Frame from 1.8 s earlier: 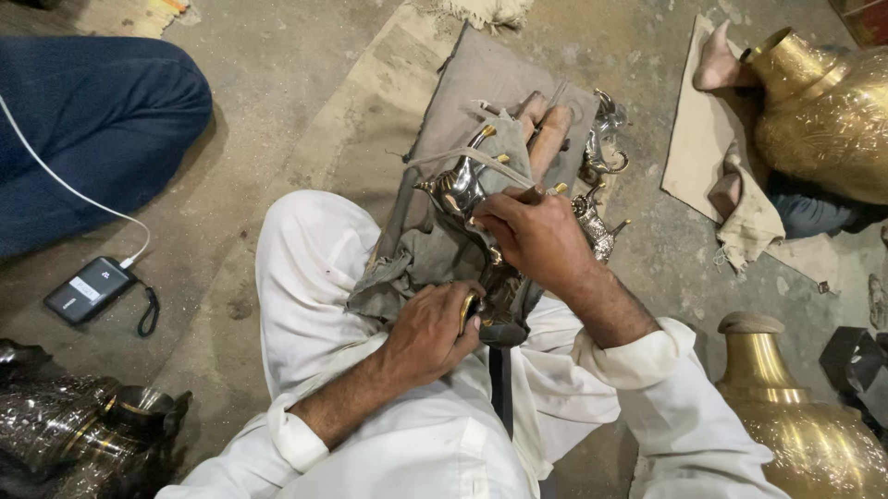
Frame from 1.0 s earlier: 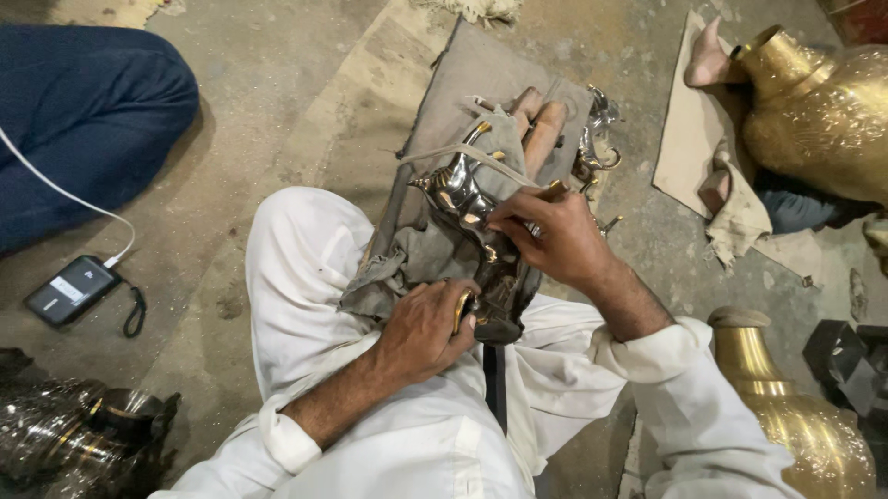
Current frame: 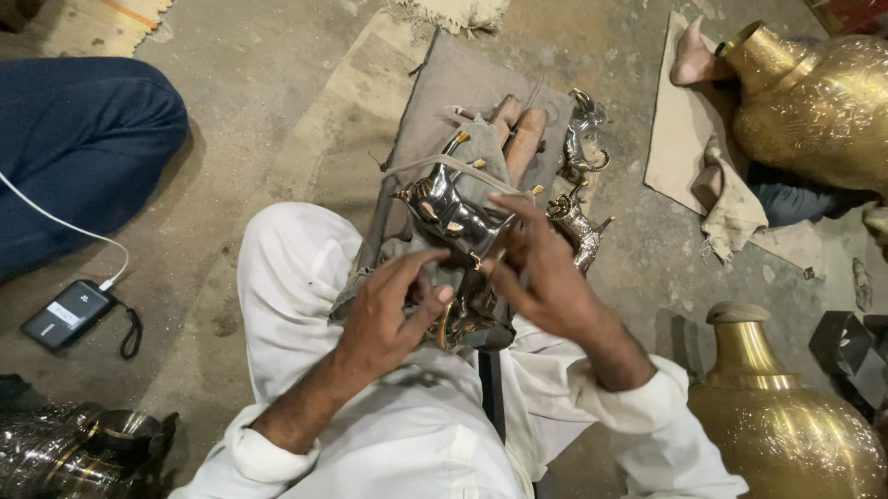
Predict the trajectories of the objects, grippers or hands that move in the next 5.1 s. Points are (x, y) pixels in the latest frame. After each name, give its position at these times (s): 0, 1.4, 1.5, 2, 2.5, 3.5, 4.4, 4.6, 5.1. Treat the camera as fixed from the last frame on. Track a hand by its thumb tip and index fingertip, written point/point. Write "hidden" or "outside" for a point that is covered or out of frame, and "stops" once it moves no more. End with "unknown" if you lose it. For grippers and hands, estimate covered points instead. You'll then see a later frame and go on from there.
small metal chisel: (497, 247) (435, 225) (432, 226) (441, 230) (443, 229) (462, 230) (435, 233) (440, 236) (458, 243)
dark wooden mallet stick: (491, 394) (587, 271) (586, 226) (570, 152) (554, 157) (634, 216) (591, 160) (575, 170) (649, 206)
left hand: (448, 292)/(442, 256) (439, 218)/(432, 200) (431, 215)/(429, 198) (436, 218)/(422, 210) (439, 221)/(433, 208) (437, 235)/(462, 217) (435, 226)/(428, 208) (437, 224)/(428, 205) (457, 230)/(459, 219)
right hand: (488, 264)/(498, 196) (572, 296)/(567, 271) (577, 264)/(584, 228) (520, 153)/(516, 126) (556, 174)/(538, 122) (614, 225)/(610, 183) (568, 151)/(541, 123) (562, 166)/(546, 132) (621, 200)/(621, 179)

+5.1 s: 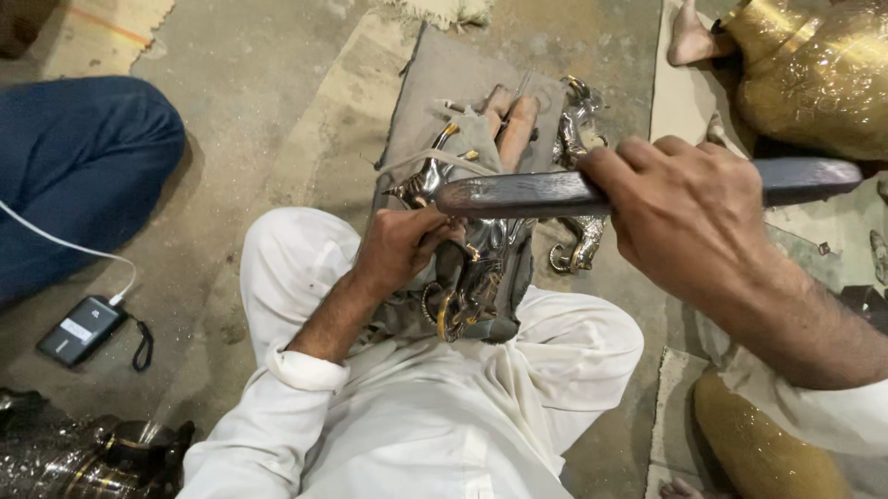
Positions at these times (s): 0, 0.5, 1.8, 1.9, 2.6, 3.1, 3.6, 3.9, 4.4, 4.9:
small metal chisel: (459, 238) hidden hidden (446, 241) (448, 236) (461, 244) (479, 240) (437, 230) (448, 244) (448, 234)
dark wooden mallet stick: (649, 189) (652, 228) (576, 186) (612, 172) (605, 158) (649, 196) (629, 235) (658, 229) (628, 171) (652, 177)
left hand: (457, 226)/(458, 214) (440, 242)/(464, 225) (426, 232)/(423, 212) (445, 232)/(432, 218) (446, 228)/(436, 215) (456, 238)/(463, 216) (453, 244)/(474, 226) (436, 224)/(431, 209) (437, 226)/(423, 202) (453, 225)/(446, 215)
right hand: (619, 183)/(619, 163) (620, 206)/(611, 194) (540, 190)/(537, 159) (531, 177)/(534, 151) (547, 154)/(552, 130) (617, 189)/(606, 171) (630, 232)/(618, 215) (632, 235)/(620, 207) (542, 177)/(555, 160) (580, 175)/(589, 158)

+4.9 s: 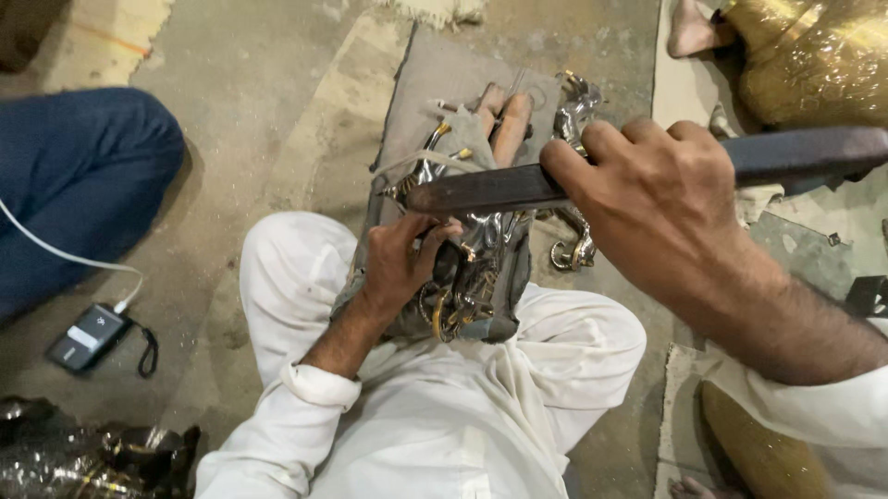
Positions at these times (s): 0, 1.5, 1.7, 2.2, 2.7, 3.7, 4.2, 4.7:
small metal chisel: (447, 234) (439, 234) (442, 239) (453, 234) (501, 230) (444, 231) (440, 227) (437, 223)
dark wooden mallet stick: (649, 171) (588, 185) (627, 166) (663, 179) (649, 232) (634, 223) (585, 182) (640, 193)
left hand: (452, 225)/(444, 215) (446, 230)/(438, 218) (442, 231)/(430, 211) (466, 227)/(455, 218) (456, 246)/(490, 226) (453, 230)/(448, 213) (458, 235)/(446, 228) (451, 226)/(441, 209)
right hand: (576, 171)/(585, 153) (578, 181)/(585, 159) (548, 167)/(560, 150) (606, 174)/(609, 160) (649, 240)/(654, 215) (625, 229)/(620, 198) (568, 159)/(575, 141) (607, 194)/(601, 169)

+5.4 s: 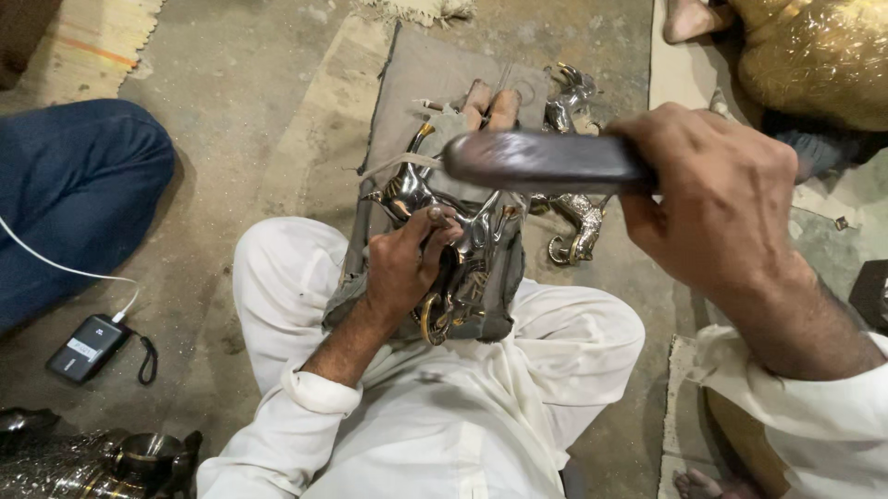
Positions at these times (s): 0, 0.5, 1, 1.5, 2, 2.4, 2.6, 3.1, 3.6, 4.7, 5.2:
small metal chisel: (440, 225) (489, 219) (416, 184) (413, 206) (430, 210) (465, 199) (457, 194) (420, 205) (458, 207) (500, 231) (487, 209)
dark wooden mallet stick: (617, 164) (655, 191) (622, 258) (554, 228) (599, 158) (627, 184) (624, 176) (580, 155) (637, 179) (630, 270) (688, 251)
left hand: (454, 228)/(445, 214) (464, 236)/(486, 209) (433, 205)/(423, 174) (437, 214)/(418, 198) (450, 223)/(438, 209) (461, 222)/(464, 190) (461, 218)/(456, 192) (446, 218)/(429, 201) (465, 226)/(469, 197) (471, 232)/(505, 224) (468, 233)/(501, 201)
right hand: (618, 152)/(624, 135) (649, 207)/(643, 175) (601, 273)/(615, 252) (551, 260)/(557, 226) (565, 162)/(552, 131) (616, 196)/(607, 153) (610, 190)/(597, 146) (569, 144)/(564, 121) (624, 174)/(610, 154) (627, 277)/(636, 250) (640, 250)/(665, 236)

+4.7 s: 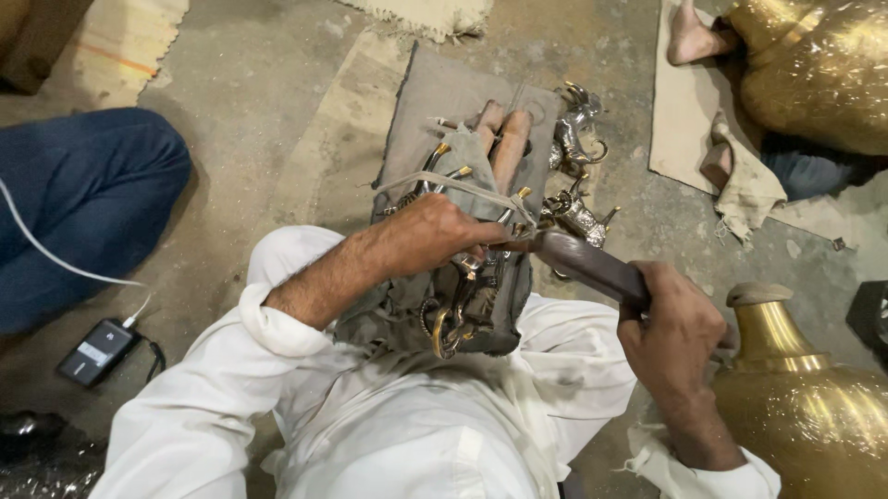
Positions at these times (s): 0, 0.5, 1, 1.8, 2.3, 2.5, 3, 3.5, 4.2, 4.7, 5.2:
small metal chisel: (505, 245) (492, 224) (495, 222) (442, 209) (428, 227) (420, 217) (443, 202) (467, 194) (495, 209) (500, 224) (498, 218)
dark wooden mallet stick: (631, 287) (688, 271) (642, 248) (605, 156) (605, 166) (595, 152) (612, 130) (618, 135) (636, 207) (615, 270) (624, 251)
left hand: (476, 245)/(510, 238) (473, 246)/(506, 216) (472, 243)/(490, 221) (452, 229)/(444, 217) (453, 237)/(435, 221) (447, 220)/(431, 207) (463, 220)/(445, 208) (467, 221)/(464, 193) (480, 234)/(486, 205) (462, 247)/(488, 222) (462, 239)/(494, 214)
right hand: (628, 294)/(637, 268) (641, 268)/(666, 255) (628, 248)/(635, 220) (587, 161)/(574, 124) (549, 166)/(519, 127) (558, 152)/(532, 127) (571, 135)/(551, 115) (630, 165)/(617, 137) (620, 235)/(638, 209) (612, 274)/(622, 255) (613, 259)/(630, 238)

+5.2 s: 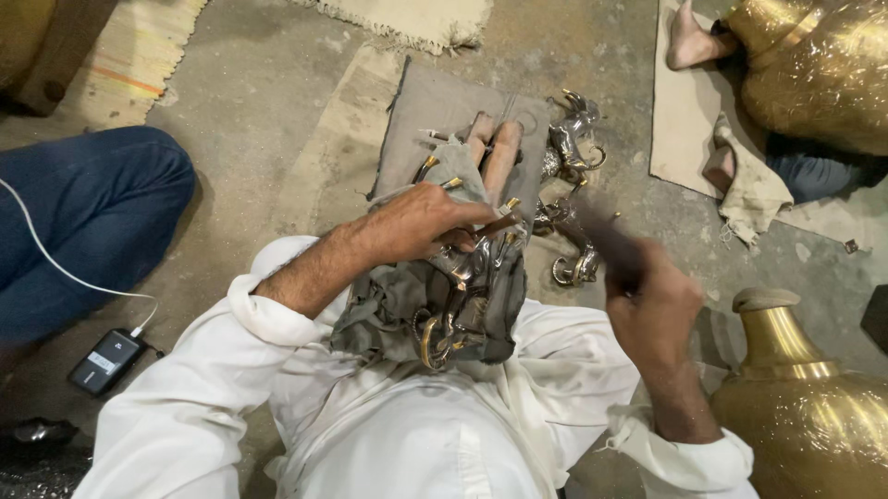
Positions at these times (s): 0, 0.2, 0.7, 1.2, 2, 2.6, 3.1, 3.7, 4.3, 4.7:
small metal chisel: (497, 226) (494, 222) (475, 210) (441, 209) (412, 216) (476, 217) (473, 206) (426, 211) (424, 222) (439, 221)
dark wooden mallet stick: (624, 256) (619, 252) (613, 220) (582, 148) (579, 144) (668, 185) (618, 207) (529, 122) (565, 165) (602, 163)
left hand: (462, 247)/(493, 221) (468, 246)/(485, 222) (464, 237)/(470, 208) (451, 232)/(438, 211) (436, 227)/(417, 211) (468, 245)/(472, 215) (467, 237)/(464, 205) (443, 233)/(426, 220) (448, 234)/(429, 220) (456, 237)/(433, 224)
right hand: (614, 265)/(630, 244) (617, 263)/(620, 232) (611, 232)/(605, 197) (577, 151)/(560, 124) (538, 145)/(520, 132) (612, 210)/(630, 183) (617, 215)/(617, 182) (551, 140)/(531, 117) (558, 166)/(544, 142) (576, 161)/(560, 142)

